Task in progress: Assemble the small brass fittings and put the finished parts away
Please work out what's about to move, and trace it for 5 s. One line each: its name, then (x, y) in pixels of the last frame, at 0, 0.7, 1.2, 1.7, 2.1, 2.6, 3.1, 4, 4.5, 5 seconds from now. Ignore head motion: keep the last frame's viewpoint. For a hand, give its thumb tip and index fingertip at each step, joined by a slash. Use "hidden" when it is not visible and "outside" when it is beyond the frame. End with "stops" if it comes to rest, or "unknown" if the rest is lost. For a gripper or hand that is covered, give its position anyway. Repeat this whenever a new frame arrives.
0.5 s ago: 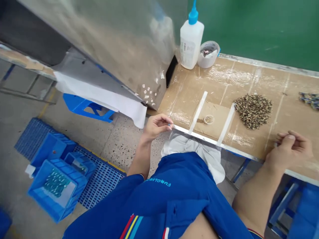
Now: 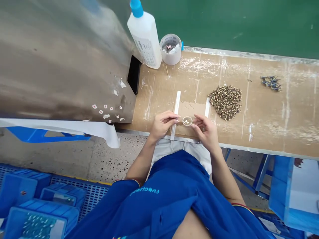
small blue-gray valve stem: (179, 119) (181, 123) (182, 124) (184, 124) (184, 124) (183, 123) (181, 123) (192, 89) (194, 95) (194, 97)
wooden toothpick applicator: (191, 123) (189, 118) (190, 116) (186, 117) (185, 118) (189, 117) (188, 120) hidden hidden hidden
left hand: (181, 121)/(181, 119) (182, 121)/(181, 121) (182, 122)/(182, 122) (183, 122)/(183, 123) (183, 122)/(183, 123) (182, 122)/(182, 123) (180, 121)/(181, 122) (192, 89)/(192, 89) (195, 93)/(196, 93) (196, 93)/(195, 96)
right hand: (192, 124)/(193, 117) (189, 117)/(188, 120) (195, 114)/(193, 115) (188, 116)/(187, 119) (186, 116)/(185, 121) (191, 117)/(189, 119) (198, 114)/(194, 110) (203, 92)/(202, 94) (199, 88)/(199, 88) (196, 89)/(198, 90)

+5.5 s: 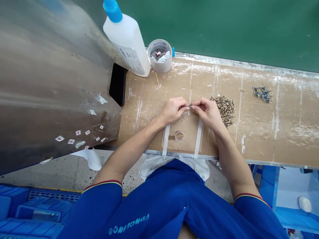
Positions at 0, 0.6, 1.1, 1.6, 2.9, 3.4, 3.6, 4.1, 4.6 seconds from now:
small blue-gray valve stem: (189, 106) (187, 110) (186, 107) (184, 109) (259, 103) stops
small brass fitting: (191, 106) (190, 109) (191, 106) (189, 108) (262, 104) stops
small blue-gray valve stem: hidden hidden hidden hidden hidden hidden hidden (164, 135) (187, 104)
right hand: (189, 107)/(191, 108) (190, 111)/(190, 112) (190, 108)/(191, 110) (189, 110)/(191, 112) (266, 110)/(263, 111) (265, 111)/(262, 112) (266, 112)/(264, 113) (230, 123)/(228, 120) (182, 133)/(181, 135)

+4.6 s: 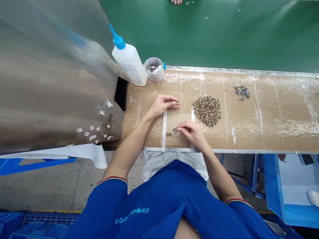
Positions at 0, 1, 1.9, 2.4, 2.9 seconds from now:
small blue-gray valve stem: (178, 104) (177, 107) (181, 110) stops
wooden toothpick applicator: (177, 129) (174, 130) (186, 103) (183, 105) (183, 106)
left hand: (180, 104)/(179, 102) (180, 106)/(180, 109) (183, 111)/(182, 114) stops
right hand: (176, 128)/(176, 131) (176, 127)/(173, 132) (191, 99)/(190, 101) (185, 102)/(185, 105) (185, 104)/(183, 107)

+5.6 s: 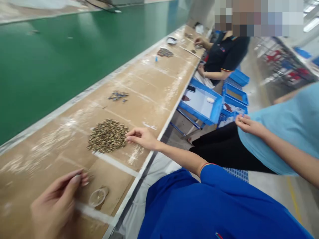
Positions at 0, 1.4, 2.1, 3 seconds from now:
small blue-gray valve stem: hidden (77, 177) (85, 174) (87, 174)
small brass fitting: (126, 137) (71, 176) (77, 175) (85, 172)
right hand: (119, 140)/(124, 137) (61, 184)/(79, 173) (69, 185)/(86, 174) (82, 178)/(92, 171)

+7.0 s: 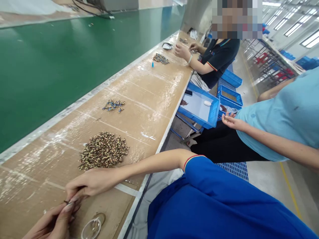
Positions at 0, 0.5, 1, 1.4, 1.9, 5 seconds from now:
small blue-gray valve stem: hidden (62, 209) (62, 209) (55, 214) (74, 169) hidden
small brass fitting: (66, 202) (63, 203) (61, 203) (62, 204) (73, 171) hidden
right hand: (73, 206)/(71, 201) (65, 207)/(67, 203) (64, 207)/(63, 202) (58, 209)/(65, 203) (69, 170)/(79, 166) (126, 109)/(124, 113)

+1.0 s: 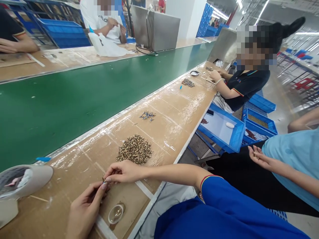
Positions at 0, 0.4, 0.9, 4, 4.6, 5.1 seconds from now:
small blue-gray valve stem: (105, 183) (102, 184) (119, 155) hidden hidden hidden
small brass fitting: (103, 179) (104, 180) (117, 157) hidden hidden hidden
small blue-gray valve stem: hidden hidden hidden (83, 209) (101, 186) (103, 181)
left hand: (108, 183)/(109, 184) (104, 184)/(108, 184) (94, 185)/(106, 183) (88, 212)/(90, 205) (105, 189)/(105, 185) (105, 180)/(105, 181)
right hand: (104, 184)/(105, 179) (101, 183)/(106, 180) (116, 155)/(121, 154) (157, 118)/(156, 121) (157, 116)/(156, 119) (151, 116)/(154, 120)

